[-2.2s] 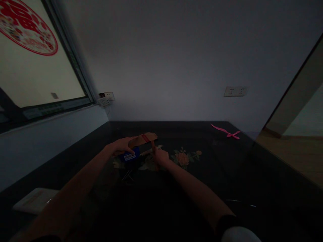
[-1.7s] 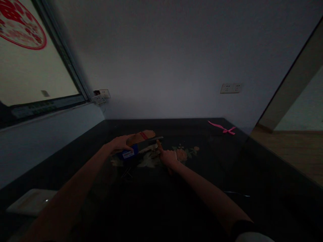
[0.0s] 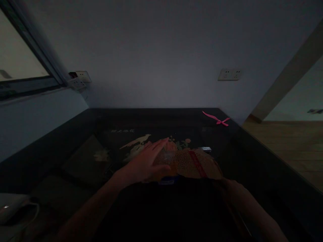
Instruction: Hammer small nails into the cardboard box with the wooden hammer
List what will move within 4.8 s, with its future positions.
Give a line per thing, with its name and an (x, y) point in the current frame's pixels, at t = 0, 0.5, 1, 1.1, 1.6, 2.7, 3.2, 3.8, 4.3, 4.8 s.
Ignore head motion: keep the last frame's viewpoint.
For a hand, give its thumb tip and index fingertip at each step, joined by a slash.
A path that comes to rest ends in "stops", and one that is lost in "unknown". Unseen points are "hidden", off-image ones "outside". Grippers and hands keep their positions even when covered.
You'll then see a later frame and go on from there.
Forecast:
small nail: hidden hidden hidden hidden hidden hidden hidden (129, 214) (133, 177) (158, 152)
left hand: (169, 169)/(168, 140) (120, 175)/(125, 163) (119, 176)/(124, 163) (119, 176)/(124, 163) (133, 199)/(140, 179) (157, 208)/(152, 180) (125, 194)/(129, 189) (126, 212)/(125, 216) (129, 179)/(130, 179) (156, 152)/(156, 148)

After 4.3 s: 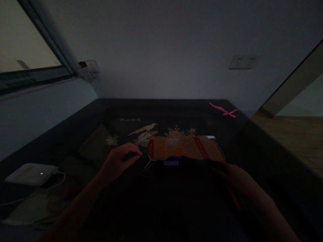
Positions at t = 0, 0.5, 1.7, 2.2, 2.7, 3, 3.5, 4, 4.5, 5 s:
wooden-handled hammer: (220, 169) (220, 170) (225, 150) (228, 133) (202, 137) (185, 139) (184, 140) (182, 142) (184, 143) (186, 139)
small nail: (142, 155) (165, 136) (165, 138) stops
left hand: (139, 156)/(140, 156) (162, 136)/(163, 132) (164, 139)/(166, 139) (163, 139)/(165, 139) (162, 140)/(163, 140) stops
right hand: (216, 169)/(213, 167) (216, 169)/(215, 169) (229, 160)/(222, 152) (234, 149)/(228, 143) unknown

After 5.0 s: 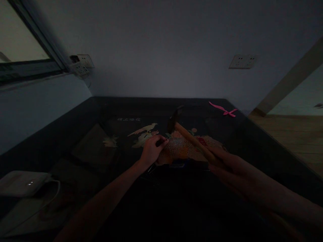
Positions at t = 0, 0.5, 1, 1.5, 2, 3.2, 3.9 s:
wooden-handled hammer: (196, 142) (193, 150) (194, 151) (195, 147) (194, 152) stops
right hand: (205, 164)/(193, 152) (205, 169)/(192, 159) (205, 170)/(192, 160) (204, 169)/(191, 160) (204, 171)/(191, 161) (206, 172)/(193, 165) (203, 175)/(196, 163)

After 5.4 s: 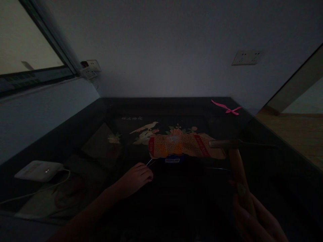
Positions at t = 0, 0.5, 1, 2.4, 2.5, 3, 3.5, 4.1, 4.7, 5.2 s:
wooden-handled hammer: hidden hidden (230, 167) (188, 138) (186, 142) (191, 140) (189, 142) (189, 142) (188, 146) (189, 145)
small nail: hidden (155, 175) (151, 151) (167, 135) stops
left hand: (151, 179)/(152, 180) (150, 173)/(150, 173) (148, 154)/(150, 149) (166, 137)/(167, 136) stops

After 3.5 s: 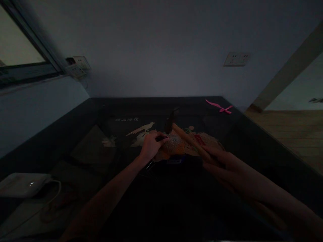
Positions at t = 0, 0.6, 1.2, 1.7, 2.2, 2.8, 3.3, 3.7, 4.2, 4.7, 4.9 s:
wooden-handled hammer: (193, 143) (194, 143) (193, 146) (193, 146) (194, 144) (192, 148) (195, 145) (194, 146) (194, 147) (193, 150) (195, 147)
right hand: (201, 163)/(191, 153) (201, 163)/(190, 151) (201, 166)/(191, 155) (202, 165)/(191, 155) (203, 164)/(192, 154) (203, 166)/(192, 159) (203, 165)/(194, 160) (203, 166)/(193, 155) (203, 167)/(191, 157) (203, 168)/(192, 157) (203, 167)/(193, 154)

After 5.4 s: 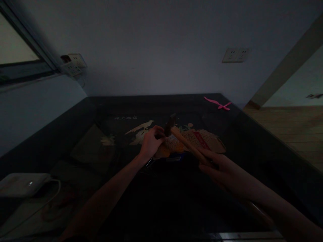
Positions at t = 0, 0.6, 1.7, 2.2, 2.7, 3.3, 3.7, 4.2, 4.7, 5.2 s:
wooden-handled hammer: (191, 147) (192, 146) (227, 167) (219, 167) (221, 166) (224, 165) (222, 164) (218, 159) (205, 136) (195, 141)
small nail: hidden hidden hidden (142, 176) (145, 169) (166, 131) (171, 130) (171, 134) stops
left hand: (166, 137)/(164, 132) (167, 137)/(164, 133) (140, 146)/(140, 142) (139, 175)/(139, 176) (140, 168)/(140, 169) (163, 133)/(163, 131) (168, 131)/(171, 126) (168, 135)/(172, 132) (170, 137)/(170, 133) (170, 138)/(169, 132)
right hand: (199, 164)/(189, 153) (200, 166)/(190, 156) (232, 197)/(226, 180) (224, 194)/(218, 179) unknown

